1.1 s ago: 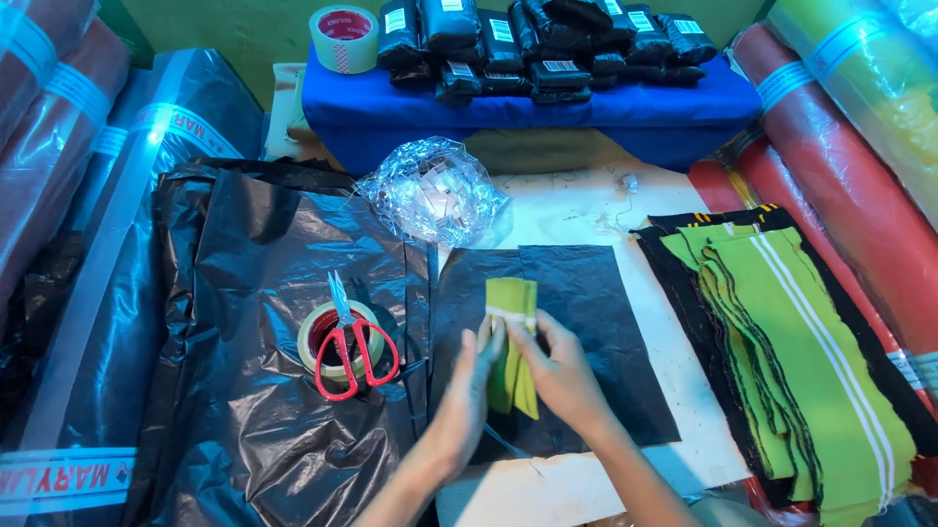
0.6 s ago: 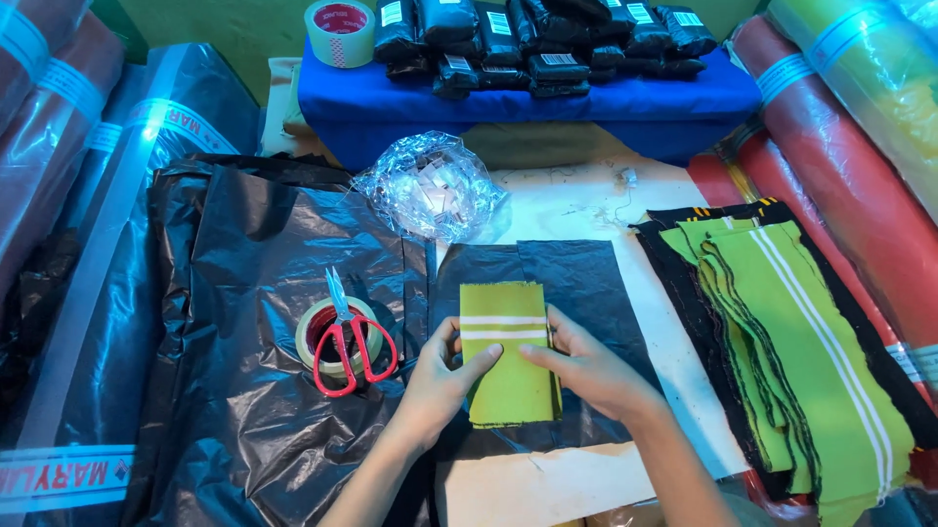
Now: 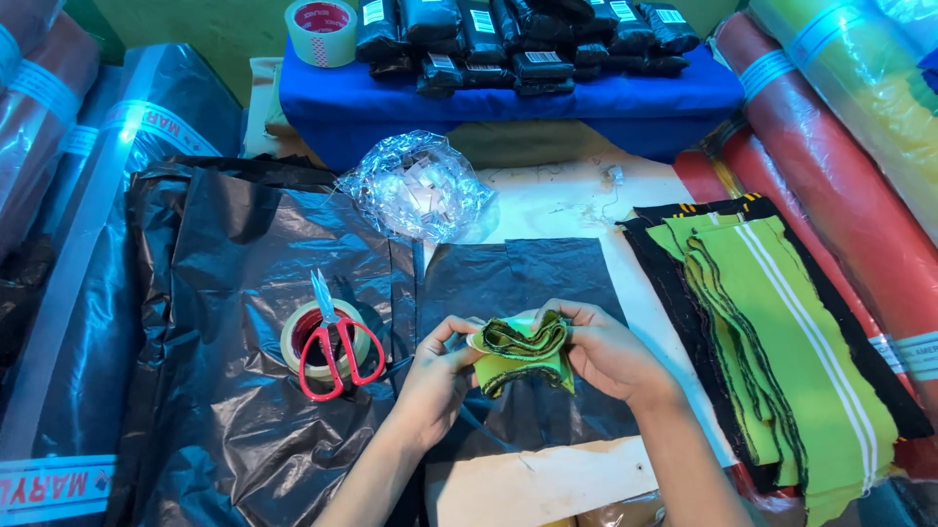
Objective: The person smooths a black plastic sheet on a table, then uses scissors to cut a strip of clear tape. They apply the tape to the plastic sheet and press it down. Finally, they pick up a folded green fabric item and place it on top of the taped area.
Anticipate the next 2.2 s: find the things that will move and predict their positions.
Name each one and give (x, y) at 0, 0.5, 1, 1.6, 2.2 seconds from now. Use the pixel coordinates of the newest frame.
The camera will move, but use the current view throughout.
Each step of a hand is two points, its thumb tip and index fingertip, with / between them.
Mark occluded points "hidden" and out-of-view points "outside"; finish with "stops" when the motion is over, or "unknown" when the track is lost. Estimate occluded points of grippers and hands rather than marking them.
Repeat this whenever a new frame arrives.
folded green fabric with white stripes: (520, 353) (529, 337) stops
left hand: (481, 346)/(479, 335) (513, 351)/(502, 333) (514, 364)/(533, 328) (514, 368)/(539, 333) (517, 369)/(539, 334)
right hand: (553, 333)/(540, 323) (537, 336)/(538, 329) (542, 331)/(549, 327) (577, 300)/(574, 285) (522, 261)/(507, 229)

